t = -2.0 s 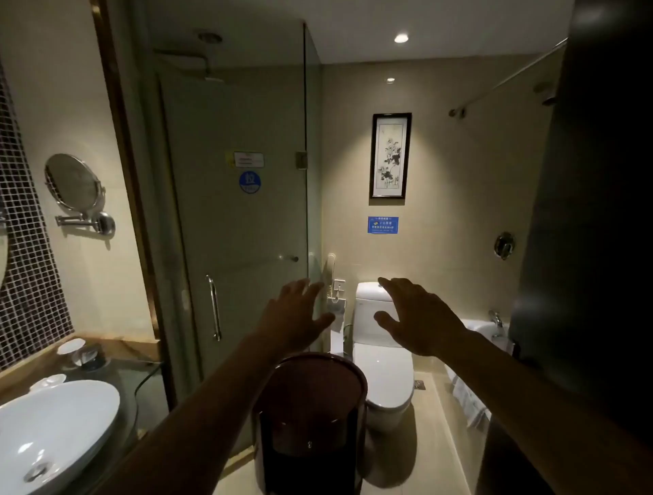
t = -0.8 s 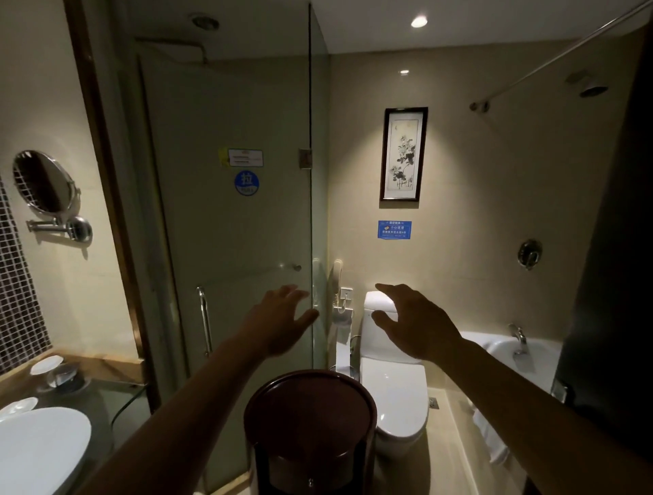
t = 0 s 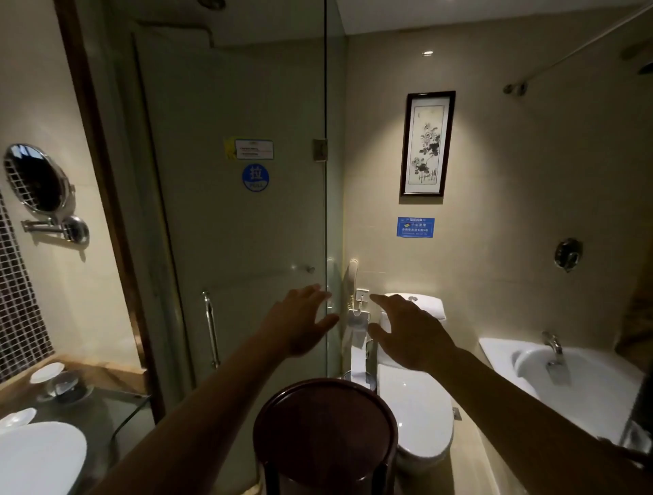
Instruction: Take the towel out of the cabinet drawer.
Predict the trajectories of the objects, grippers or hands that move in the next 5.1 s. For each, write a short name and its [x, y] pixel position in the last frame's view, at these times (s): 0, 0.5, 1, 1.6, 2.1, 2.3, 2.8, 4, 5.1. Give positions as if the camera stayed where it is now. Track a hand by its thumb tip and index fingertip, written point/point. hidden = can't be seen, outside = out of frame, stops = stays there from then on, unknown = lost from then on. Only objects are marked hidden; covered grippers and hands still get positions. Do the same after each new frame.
left hand: [336, 315]/[330, 288] [336, 289]/[333, 268] [331, 290]/[330, 272] [318, 263]/[316, 251] [324, 253]/[323, 243] [323, 252]/[322, 242] [321, 262]/[320, 253] [323, 462]/[322, 447] outside
right hand: [367, 320]/[372, 293] [357, 293]/[361, 272] [345, 287]/[350, 272] [327, 268]/[330, 254] [334, 258]/[336, 244] [333, 252]/[334, 239] [331, 265]/[333, 252] [336, 459]/[335, 438] outside

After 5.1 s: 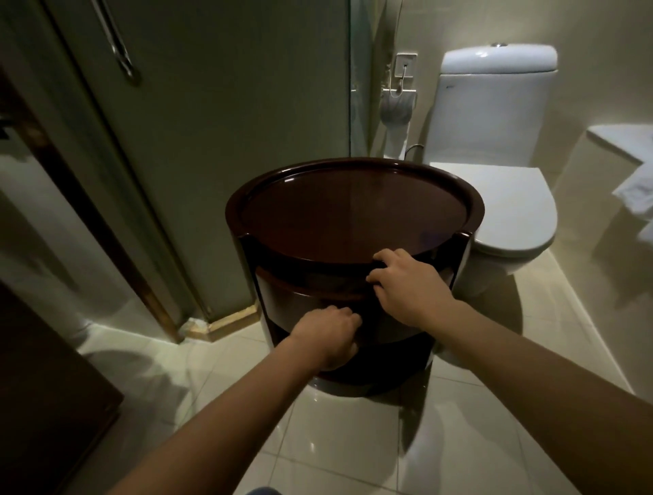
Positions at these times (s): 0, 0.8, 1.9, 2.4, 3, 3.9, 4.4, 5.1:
dark wooden drawer: [345, 318] [359, 391] [359, 391] [359, 391] [359, 391] [359, 391] [359, 391] [355, 364]
white towel: hidden [350, 324] [347, 324] [351, 340] [368, 221] [339, 209] stops
left hand: [358, 341]/[357, 327] [350, 315]/[347, 261] [361, 375]/[352, 299] [359, 351]/[356, 310] [382, 178]/[371, 167] [344, 197]/[344, 171] [338, 206]/[343, 162] [307, 464]/[339, 376]
right hand: [374, 281]/[365, 276] [366, 311]/[360, 253] [357, 371]/[355, 298] [376, 355]/[361, 309] [403, 197]/[379, 160] [366, 201]/[352, 173] [380, 198]/[360, 160] [379, 461]/[362, 364]

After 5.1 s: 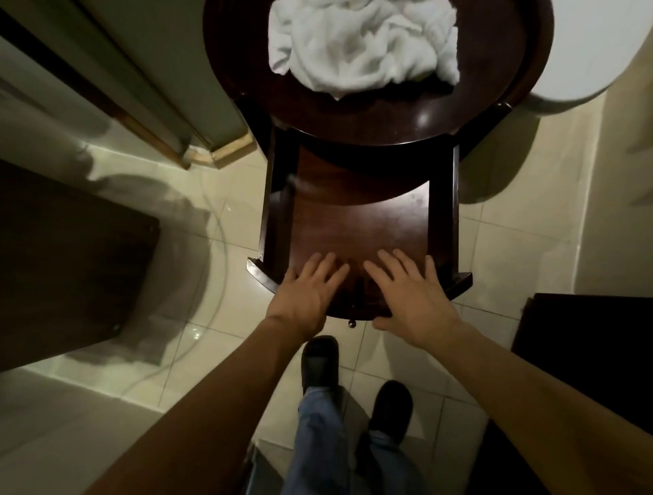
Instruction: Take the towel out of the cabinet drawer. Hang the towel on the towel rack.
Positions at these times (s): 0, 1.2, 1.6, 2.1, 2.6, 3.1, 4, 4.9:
dark wooden drawer: [359, 235] [357, 96] hidden hidden hidden hidden hidden hidden
white towel: [362, 43] [362, 43] [357, 52] [336, 12] outside outside outside hidden
left hand: [323, 311]/[347, 258] [348, 35]/outside [366, 46]/outside outside outside unknown
right hand: [370, 316]/[366, 253] [391, 50]/outside [382, 44]/outside outside outside unknown

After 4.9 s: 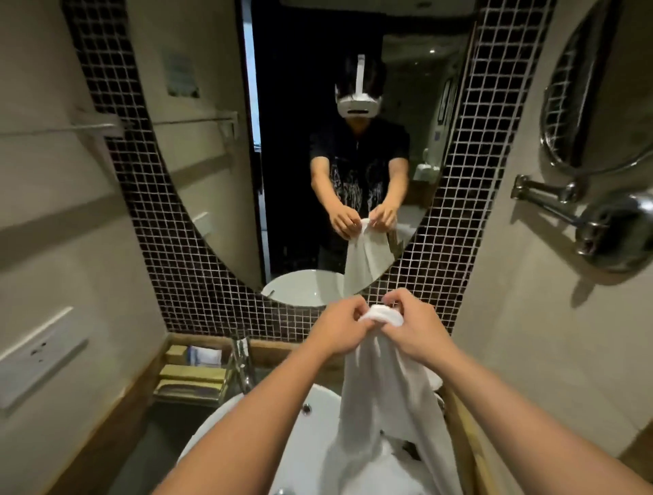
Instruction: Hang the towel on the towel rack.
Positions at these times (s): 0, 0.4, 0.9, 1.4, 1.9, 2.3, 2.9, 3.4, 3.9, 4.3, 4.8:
white towel: [386, 393] [314, 353] [291, 317] [270, 289] [280, 299] [270, 259] [263, 272] [267, 257] [290, 287] [270, 297] [265, 289]
left hand: [374, 319]/[368, 321] [344, 266]/[341, 234] [272, 210]/[278, 197] [286, 217]/[276, 213] [289, 215]/[286, 211] [250, 147]/[256, 143] [178, 145]/[181, 158] [143, 133]/[144, 143] [185, 236]/[178, 245] [274, 200]/[260, 200] [269, 187]/[270, 199]
right hand: [384, 327]/[382, 305] [341, 264]/[348, 270] [299, 258]/[306, 259] [295, 221]/[298, 217] [288, 220]/[288, 211] [306, 257]/[312, 255] [346, 204]/[339, 204] [357, 160]/[354, 163] [349, 186]/[357, 199] [283, 194]/[284, 202] [257, 188]/[264, 195]

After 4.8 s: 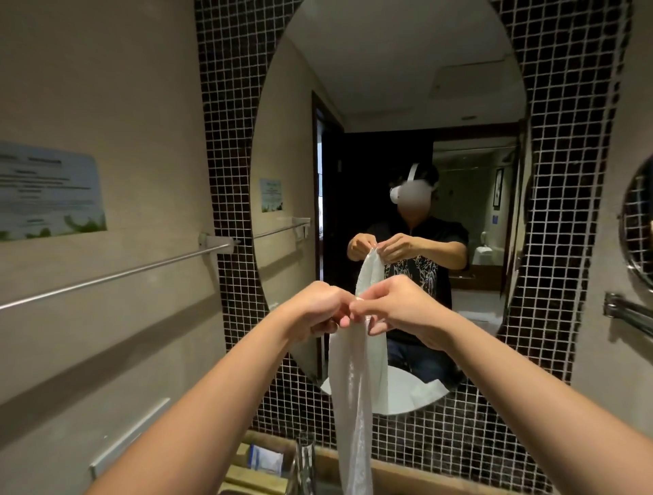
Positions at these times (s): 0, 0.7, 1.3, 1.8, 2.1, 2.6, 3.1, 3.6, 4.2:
white towel: [352, 408] [354, 403] [354, 395] [348, 381] [308, 370] [140, 336] [25, 406] [62, 399] [41, 385]
left hand: [357, 309]/[360, 322] [366, 307]/[361, 318] [326, 342]/[330, 349] [279, 338]/[284, 350] [236, 278]/[246, 285] [24, 186]/[59, 178] outside [40, 295]/[9, 291] [4, 245]/outside
right hand: [348, 312]/[353, 316] [367, 307]/[362, 310] [374, 306]/[362, 308] [371, 294]/[364, 296] [341, 262]/[331, 262] [187, 181]/[178, 176] [58, 251]/[43, 248] [54, 248]/[78, 252] [81, 254]/[89, 237]

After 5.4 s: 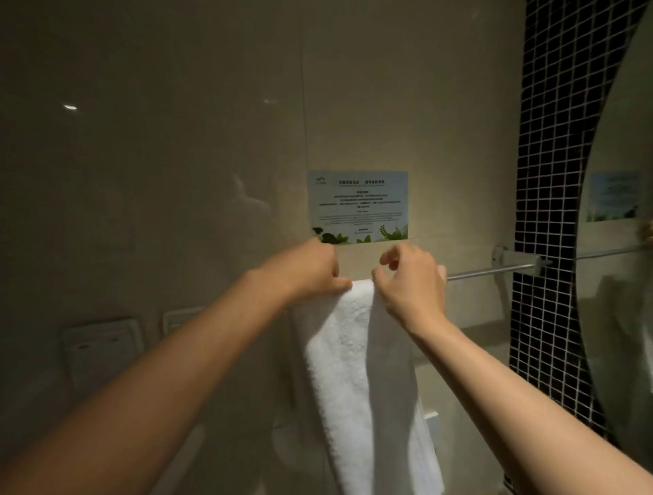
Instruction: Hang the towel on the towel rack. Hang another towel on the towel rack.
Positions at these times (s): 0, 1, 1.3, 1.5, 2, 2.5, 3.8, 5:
white towel: [365, 388] [355, 403] [349, 390] [346, 393] [351, 394] [330, 370] stops
left hand: [350, 280]/[328, 289] [329, 348]/[330, 340] [333, 330]/[330, 317] [335, 307]/[328, 295] [329, 337]/[331, 310] [522, 423]/[517, 363] unknown
right hand: [379, 262]/[382, 258] [393, 315]/[412, 316] [392, 297]/[407, 296] [392, 280]/[401, 280] [403, 299]/[408, 301] [543, 409]/[540, 361] unknown

